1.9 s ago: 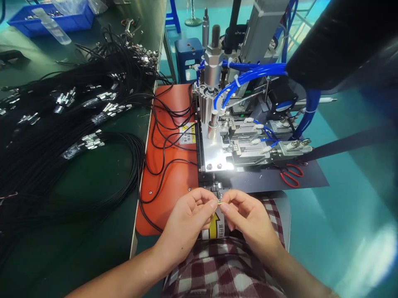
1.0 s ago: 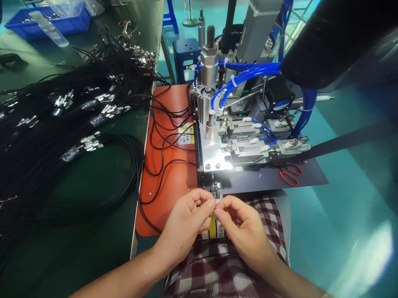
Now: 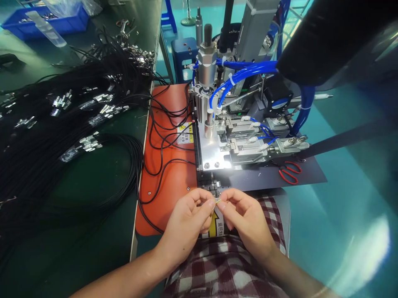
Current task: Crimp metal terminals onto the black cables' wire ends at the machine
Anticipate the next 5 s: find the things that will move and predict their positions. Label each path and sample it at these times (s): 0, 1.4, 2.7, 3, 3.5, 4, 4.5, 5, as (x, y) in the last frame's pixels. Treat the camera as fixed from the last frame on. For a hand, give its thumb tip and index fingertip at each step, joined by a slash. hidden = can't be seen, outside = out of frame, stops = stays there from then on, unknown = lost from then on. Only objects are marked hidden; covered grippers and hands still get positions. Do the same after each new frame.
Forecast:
left hand: (218, 198)/(214, 205) (215, 198)/(212, 206) (215, 202)/(218, 200) (204, 191)/(215, 185) (199, 191)/(210, 184) stops
right hand: (216, 201)/(220, 208) (218, 202)/(219, 209) (227, 191)/(232, 199) (225, 180)/(228, 189) (221, 180)/(224, 189) stops

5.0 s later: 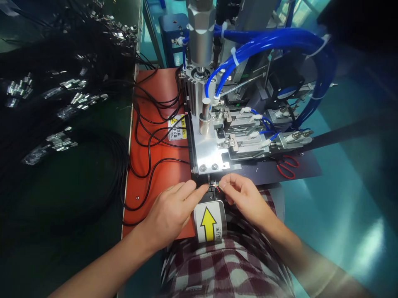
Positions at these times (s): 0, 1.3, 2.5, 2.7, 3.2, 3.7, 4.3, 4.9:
left hand: (195, 197)/(207, 187) (197, 198)/(207, 187) (197, 199)/(206, 187) (196, 198)/(207, 187) (195, 199)/(206, 188) (203, 199)/(212, 188) stops
right hand: (218, 181)/(223, 192) (220, 182)/(221, 188) (222, 192)/(220, 195) (223, 185)/(224, 191) (218, 180)/(219, 188) (218, 180)/(220, 188) (221, 178)/(221, 190) (223, 176)/(222, 189)

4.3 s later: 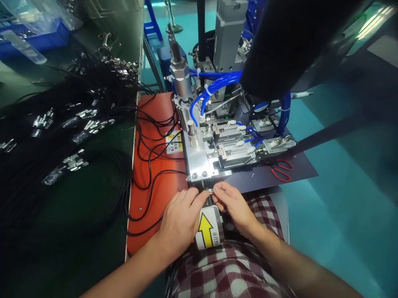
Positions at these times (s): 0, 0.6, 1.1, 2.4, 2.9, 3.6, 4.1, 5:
black cable with stripped wire ends: (136, 234) (136, 234) (136, 235) (141, 212) stops
black cable with stripped wire ends: hidden hidden hidden (98, 253) (99, 252) (116, 237) (171, 281) (135, 262)
left hand: (201, 205)/(208, 194) (200, 204)/(208, 194) (180, 224)/(180, 200) (89, 258)/(113, 240) (99, 253)/(123, 233) (74, 264)/(93, 253) unknown

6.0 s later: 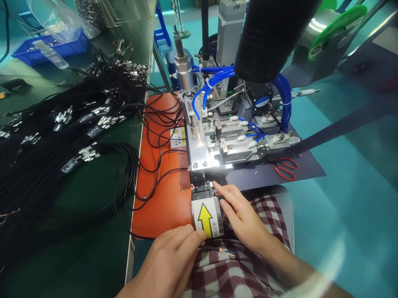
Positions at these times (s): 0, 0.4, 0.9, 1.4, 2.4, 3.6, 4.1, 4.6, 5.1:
left hand: (195, 246)/(209, 240) (197, 243)/(210, 237) (197, 233)/(206, 232) (209, 216)/(218, 199) (212, 205)/(209, 216) (212, 209)/(209, 217) (211, 208)/(207, 215) (211, 207)/(208, 215) (209, 205)/(205, 217)
right hand: (223, 199)/(211, 182) (223, 199)/(212, 182) (225, 224)/(222, 222) (228, 203)/(222, 212) (215, 212)/(218, 213) (211, 208)/(215, 213) (209, 206)/(214, 212) (209, 204)/(213, 211) (211, 206)/(215, 215)

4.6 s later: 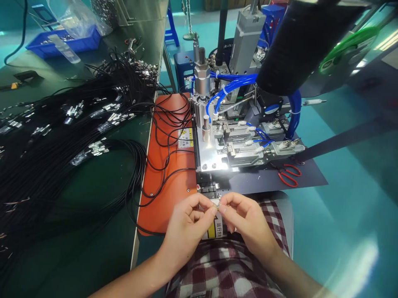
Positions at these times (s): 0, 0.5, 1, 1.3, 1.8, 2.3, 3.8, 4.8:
black cable with stripped wire ends: (147, 231) (146, 231) (145, 232) (146, 233) (147, 226) (147, 213) stops
left hand: (220, 207)/(215, 215) (218, 205)/(212, 216) (218, 205)/(212, 215) (216, 204)/(212, 215) (211, 198)/(214, 200) (207, 191)/(214, 186) stops
right hand: (217, 204)/(221, 212) (219, 206)/(222, 215) (217, 205)/(218, 210) (223, 206)/(222, 215) (222, 191)/(226, 198) (220, 182)/(223, 189) (221, 182)/(223, 189) (222, 184)/(223, 189)

